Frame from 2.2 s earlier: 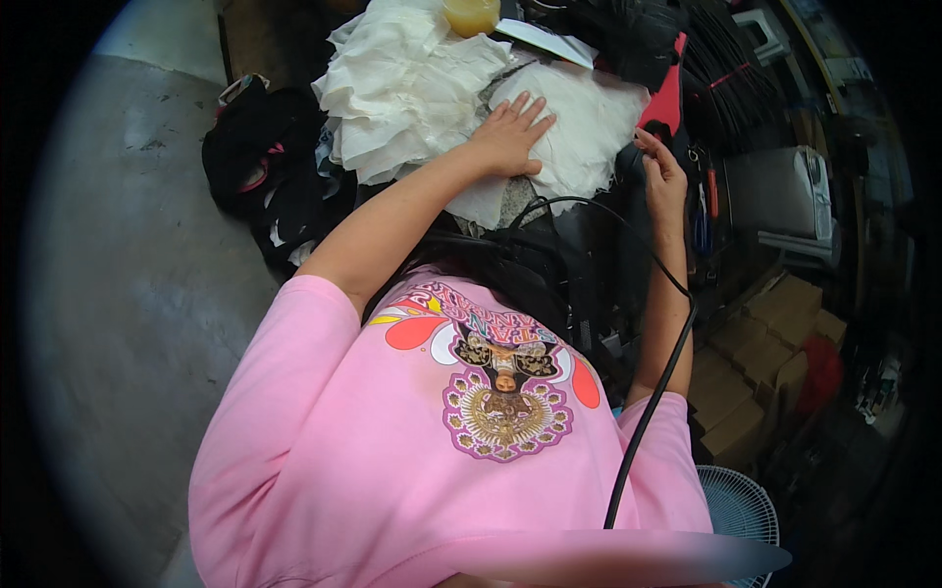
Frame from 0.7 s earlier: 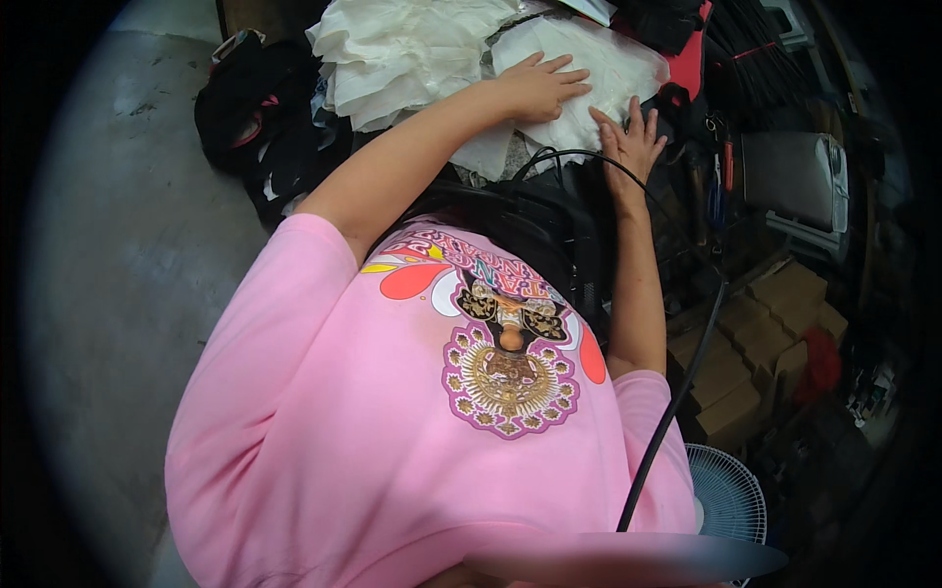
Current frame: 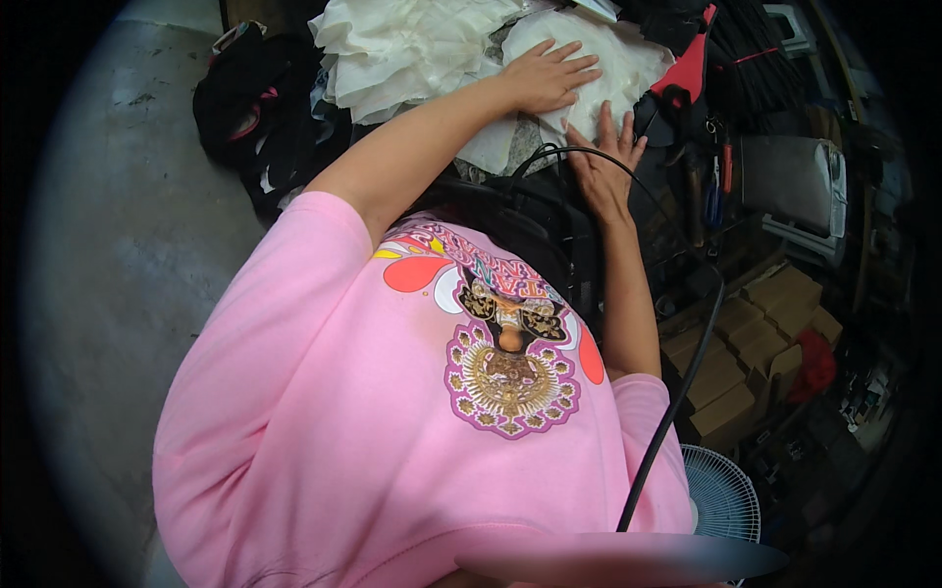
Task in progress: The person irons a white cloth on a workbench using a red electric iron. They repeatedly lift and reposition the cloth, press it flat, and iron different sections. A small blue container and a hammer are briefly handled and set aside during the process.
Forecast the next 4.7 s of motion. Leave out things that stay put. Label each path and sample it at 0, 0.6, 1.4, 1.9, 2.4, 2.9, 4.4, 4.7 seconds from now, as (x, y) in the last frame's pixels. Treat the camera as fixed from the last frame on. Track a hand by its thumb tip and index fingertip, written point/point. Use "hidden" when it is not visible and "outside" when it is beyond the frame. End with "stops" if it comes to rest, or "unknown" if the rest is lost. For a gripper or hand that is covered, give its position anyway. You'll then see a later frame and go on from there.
left hand: (569, 95)/(598, 72) (566, 111)/(576, 96) (565, 102)/(561, 96) (562, 101)/(558, 96) (565, 108)/(572, 98) (551, 130)/(578, 94) (543, 90)/(574, 86) (538, 92)/(574, 84)
right hand: (568, 146)/(568, 122) (570, 146)/(574, 120) (560, 159)/(560, 137) (567, 151)/(566, 132) (658, 72)/(659, 46) outside (589, 143)/(563, 122) (596, 145)/(575, 116)

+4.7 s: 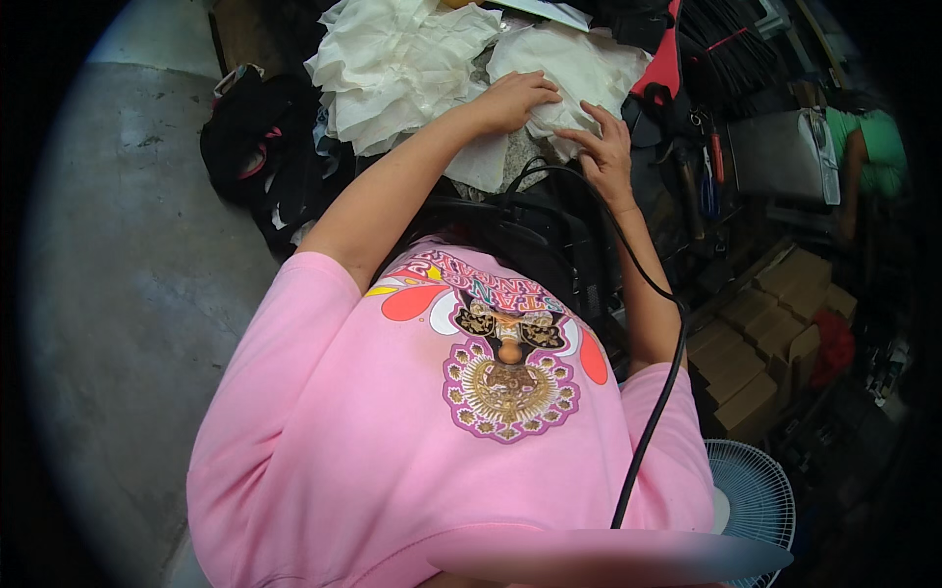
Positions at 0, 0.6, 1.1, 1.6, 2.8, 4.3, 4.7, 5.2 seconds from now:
crumpled pile of white cloths: (397, 69) (397, 69) (397, 69) (397, 69) (397, 69) (409, 47) (400, 51) (423, 61)
single white cloth sheet: (567, 85) (566, 83) (562, 83) (562, 83) (518, 40) (429, 56) hidden hidden
left hand: (526, 109)/(558, 98) (524, 110)/(557, 98) (513, 111)/(547, 105) (507, 106)/(535, 90) (461, 12)/outside (430, 70)/(402, 25) (381, 51)/(366, 31) (372, 36)/(370, 6)
right hand: (587, 153)/(563, 127) (575, 156)/(549, 144) (582, 126)/(586, 101) (593, 136)/(606, 112) (586, 144)/(594, 122) (589, 156)/(603, 128) stops

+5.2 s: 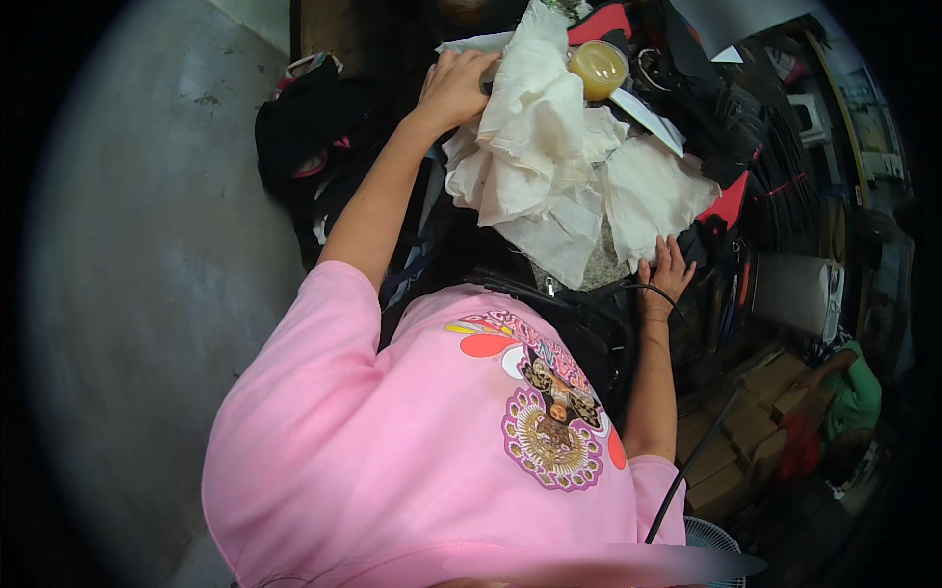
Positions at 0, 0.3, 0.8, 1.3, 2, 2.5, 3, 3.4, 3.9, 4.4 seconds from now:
small blue container: (489, 79) hidden hidden hidden (488, 89) (505, 87) (503, 82) (490, 81) (480, 80) (513, 114)
crumpled pile of white cloths: (530, 132) (527, 133) (517, 137) (527, 132) (527, 132) (513, 138) (509, 139) (508, 140) (507, 140) (512, 147)
left hand: (489, 88)/(496, 54) (505, 86)/(501, 46) (486, 74)/(494, 43) (604, 243)/(620, 217) (477, 81)/(484, 68) (504, 103)/(508, 59) (515, 97)/(511, 50) (498, 85)/(477, 49) (460, 70)/(466, 50) (509, 119)/(514, 75)
right hand: (641, 259)/(660, 238) (640, 260)/(659, 238) (644, 261)/(659, 240) (661, 260)/(665, 244) (683, 127)/(667, 93) (554, 150)/(513, 96) (561, 148)/(522, 96) (544, 145)/(514, 72) (536, 137)/(521, 65) (536, 81)/(539, 86)

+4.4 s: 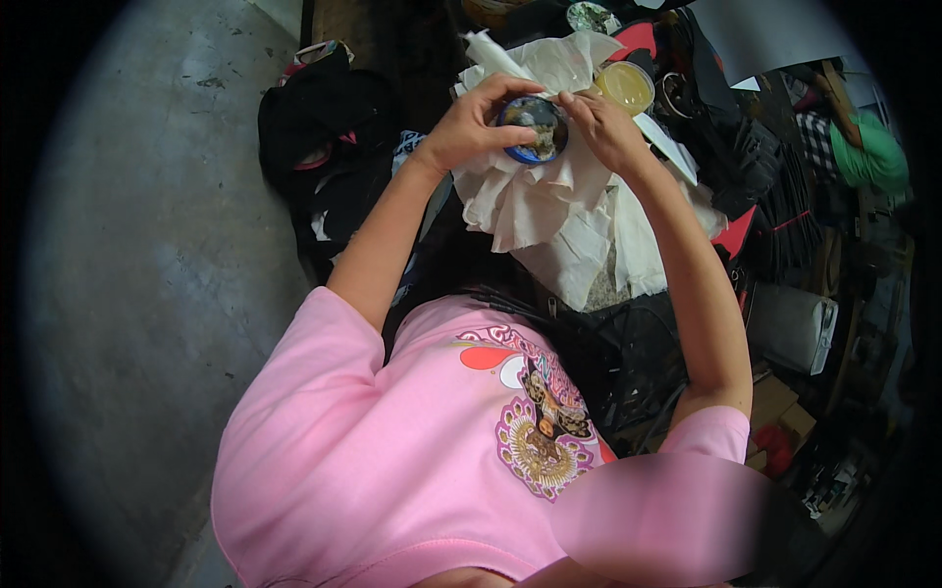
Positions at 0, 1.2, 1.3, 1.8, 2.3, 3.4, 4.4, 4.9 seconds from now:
small blue container: (533, 129) (659, 163) (651, 194) (575, 121) (739, 210) (724, 396) (701, 365) (663, 347)
crumpled pile of white cloths: (530, 165) (527, 144) (527, 144) (521, 145) (527, 148) (530, 141) (535, 140) (526, 139)
left hand: (530, 135)/(540, 89) (507, 89)/(520, 87) (516, 107)/(523, 92) (508, 114)/(490, 63) (523, 137)/(531, 112) (564, 152)/(575, 104) (556, 155)/(571, 104) unknown
right hand: (560, 98)/(560, 101) (670, 155)/(654, 124) (662, 181)/(640, 154) (589, 113)/(587, 103) (767, 227)/(751, 183) (725, 415)/(740, 393) (692, 363)/(712, 355) (667, 350)/(697, 342)

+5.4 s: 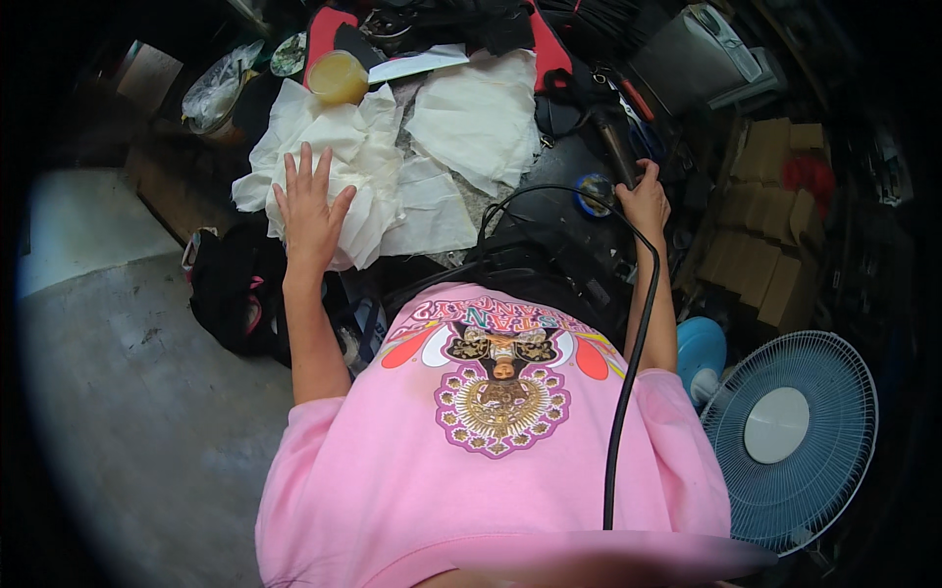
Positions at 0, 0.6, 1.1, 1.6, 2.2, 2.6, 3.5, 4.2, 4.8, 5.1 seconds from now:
claw hammer with wooden handle: (615, 147) (587, 110) (395, 171) (289, 169) (300, 179) (297, 200) stops
flat stack of white cloths: (475, 121) (475, 121) (475, 121) (475, 121) (475, 121) (474, 125) (467, 138) (469, 153) stops
left hand: (353, 190)/(328, 149) (476, 202)/(456, 137) (332, 164)/(368, 146) (301, 176)/(274, 160) (318, 164)/(289, 150) (472, 193)/(485, 164) (468, 182)/(477, 170) (494, 143)/(497, 117) (484, 108)/(482, 100) (483, 113)/(488, 95)
right hand: (623, 182)/(645, 162) (653, 162)/(660, 117) (483, 221)/(451, 154) (626, 149)/(632, 96) (615, 179)/(619, 146) (569, 163)/(561, 145) (618, 184)/(633, 163) stops

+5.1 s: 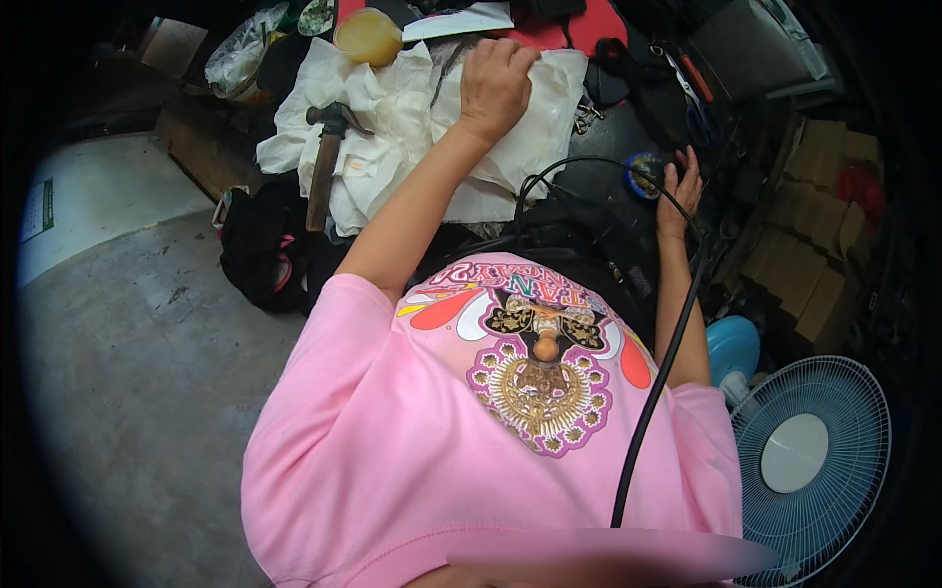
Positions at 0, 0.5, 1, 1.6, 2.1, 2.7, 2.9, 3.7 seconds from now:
left hand: (530, 77)/(535, 57) (538, 110)/(536, 80) (540, 151)/(527, 105) (537, 163)/(526, 108) (543, 163)/(531, 115) (530, 140)/(522, 103) (528, 139)/(516, 101) (525, 138)/(514, 101)
right hand: (668, 164)/(688, 147) (670, 164)/(694, 146) (622, 134)/(606, 115) (594, 50)/(582, 22) (411, 6)/(374, 16) (480, 7)/(446, 10) (570, 35)/(540, 18) (551, 82)/(556, 54)

